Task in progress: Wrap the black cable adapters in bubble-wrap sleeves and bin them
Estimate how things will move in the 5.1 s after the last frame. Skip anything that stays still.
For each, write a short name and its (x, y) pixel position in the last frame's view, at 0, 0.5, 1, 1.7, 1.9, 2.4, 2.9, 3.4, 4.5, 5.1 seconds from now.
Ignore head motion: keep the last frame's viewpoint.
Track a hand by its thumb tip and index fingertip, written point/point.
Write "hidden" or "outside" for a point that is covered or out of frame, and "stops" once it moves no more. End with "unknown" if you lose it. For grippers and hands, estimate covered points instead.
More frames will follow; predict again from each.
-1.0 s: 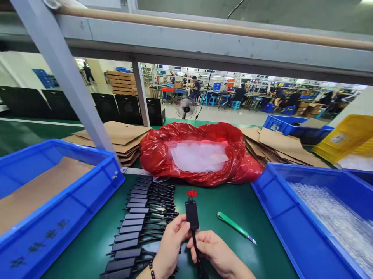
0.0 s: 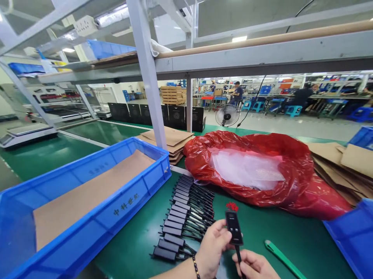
black cable adapter: (234, 229) (233, 231) (230, 231) (232, 229) (229, 230) (231, 234) (234, 242) (241, 249) (244, 252) (235, 237)
green utility knife: (286, 260) (286, 260) (286, 260) (286, 260) (286, 260) (291, 247) (277, 252) hidden hidden (331, 277)
left hand: (233, 232)/(234, 224) (235, 231)/(232, 228) (240, 238)/(229, 225) (237, 235)/(231, 222) (236, 233)/(232, 228) (238, 236)/(233, 230) (231, 229)/(237, 230) (239, 238)/(245, 241) (242, 241)/(251, 242) (240, 245)/(239, 234)

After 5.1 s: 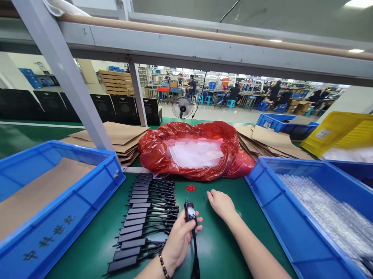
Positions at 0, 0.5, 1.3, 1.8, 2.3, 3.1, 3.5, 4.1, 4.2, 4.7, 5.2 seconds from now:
black cable adapter: (191, 215) (189, 206) (189, 205) (191, 207) (202, 219) (207, 209) (201, 221) (196, 223) (202, 225) (268, 219) (271, 222)
green utility knife: (238, 214) (239, 202) stops
bubble-wrap sleeve: hidden hidden hidden (208, 164) (210, 175) (214, 198) (203, 214) (198, 218) (202, 218) (265, 212) (269, 216)
left hand: (195, 220)/(194, 211) (195, 215)/(192, 214) (193, 216)/(192, 213) (195, 218)/(195, 217) (204, 232)/(197, 207) (205, 229)/(204, 218) (200, 228)/(205, 219) (204, 229)/(206, 220) (206, 232)/(207, 223) outside outside
right hand: (208, 193)/(211, 201) (220, 182)/(222, 183) (201, 167)/(201, 162) (205, 161)/(205, 166) unknown

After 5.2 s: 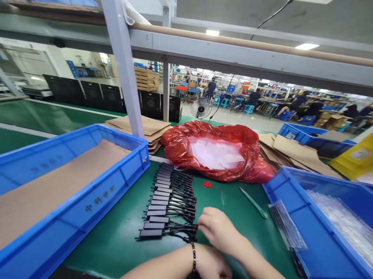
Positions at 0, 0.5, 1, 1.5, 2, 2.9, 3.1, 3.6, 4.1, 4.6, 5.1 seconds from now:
black cable adapter: (152, 233) (152, 237) (214, 198) (212, 202) (213, 209) (215, 208) (215, 208) (216, 208) (212, 201) (214, 199) (225, 209)
green utility knife: (255, 204) (255, 204) (255, 204) (255, 204) (249, 196) hidden hidden hidden (233, 190) (253, 169) (244, 207)
bubble-wrap sleeve: hidden hidden hidden hidden hidden hidden hidden hidden hidden (231, 157) (244, 184)
left hand: outside (234, 263)/(238, 259) (217, 208)/(219, 207) (205, 196)/(212, 199) (207, 199)/(216, 205) (211, 201)/(215, 209) (210, 200)/(216, 209) (210, 201)/(215, 210) (216, 215)/(214, 206) (216, 208)/(214, 208) (225, 218)/(223, 219)
right hand: (203, 222)/(204, 226) (171, 237)/(171, 236) (222, 208)/(225, 212) (219, 220)/(225, 225) (246, 195)/(244, 193) (222, 200)/(220, 208) (221, 200)/(220, 209) (221, 201)/(225, 215) (228, 188)/(231, 190) (236, 160)/(232, 158) (243, 184)/(243, 193)

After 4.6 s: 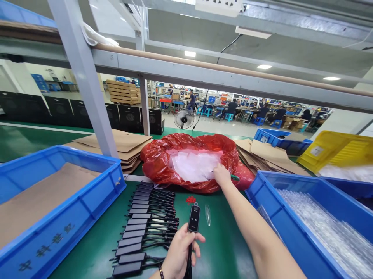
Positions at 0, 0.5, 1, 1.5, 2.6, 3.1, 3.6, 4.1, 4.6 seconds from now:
black cable adapter: (194, 219) (204, 230) (206, 233) (205, 226) (204, 242) (229, 232) (261, 232) (265, 239) (265, 239)
green utility knife: (233, 177) (226, 222) (222, 228) hidden hidden hidden hidden hidden hidden
bubble-wrap sleeve: (211, 168) (222, 197) (211, 212) (208, 216) (205, 238) (228, 226) (259, 223) (263, 233) (263, 233)
left hand: (198, 230)/(196, 229) (206, 241)/(206, 241) (207, 242)/(201, 222) (206, 234)/(205, 232) (211, 246)/(209, 238) (210, 245)/(208, 236) outside outside outside
right hand: (217, 169)/(214, 168) (223, 197)/(225, 205) (214, 212)/(213, 218) (210, 220)/(212, 230) (203, 224)/(208, 236) (232, 224)/(231, 229) (263, 221)/(265, 225) (214, 225)/(214, 229) (160, 260)/(158, 265)

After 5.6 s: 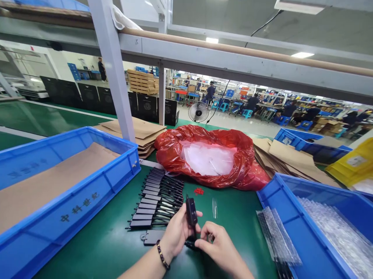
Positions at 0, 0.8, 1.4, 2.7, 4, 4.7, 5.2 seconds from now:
black cable adapter: (191, 213) (202, 227) (201, 226) (199, 212) (208, 218) (212, 223) (218, 218)
green utility knife: hidden hidden hidden hidden (232, 235) (234, 245) (230, 241)
bubble-wrap sleeve: hidden hidden hidden (220, 168) (232, 206) (224, 211) (222, 212)
left hand: (187, 203)/(195, 205) (199, 216)/(203, 226) (198, 216)/(202, 227) (203, 225)/(202, 219) (207, 232)/(209, 227) (210, 236)/(202, 212) (212, 235)/(212, 229)
right hand: (199, 240)/(204, 241) (211, 217)/(210, 229) (214, 217)/(215, 233) (220, 180)/(219, 180) (228, 206)/(227, 213) (218, 225)/(224, 234) (221, 215)/(225, 228)

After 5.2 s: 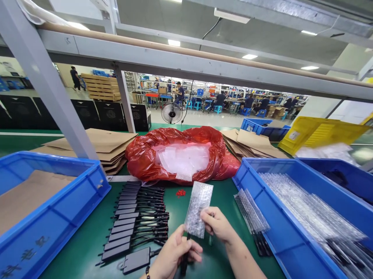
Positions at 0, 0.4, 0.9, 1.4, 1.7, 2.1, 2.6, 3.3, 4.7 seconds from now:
black cable adapter: (196, 217) (196, 229) (194, 245) (185, 230) (232, 217) (243, 214) (239, 219) stops
black cable adapter: (137, 260) (137, 260) (137, 260) (137, 260) (137, 260) (137, 260) (137, 261) (183, 208) (180, 226)
green utility knife: (210, 235) hidden hidden hidden (264, 225) (276, 227) (202, 233) (205, 242) hidden
bubble-wrap sleeve: (199, 209) (198, 222) (194, 242) (184, 226) (230, 209) (240, 208) (237, 214) stops
left hand: (193, 236)/(195, 229) (193, 245)/(196, 226) (200, 252)/(200, 245) (192, 234)/(194, 227) (199, 246)/(198, 240) (206, 273)/(204, 268) unknown
right hand: (200, 212)/(206, 223) (197, 227)/(207, 237) (195, 215)/(201, 228) (189, 225)/(194, 236) (233, 208)/(232, 211) (244, 204)/(245, 206) (173, 245)/(172, 247) (191, 229)/(194, 235) (198, 215)/(197, 223)

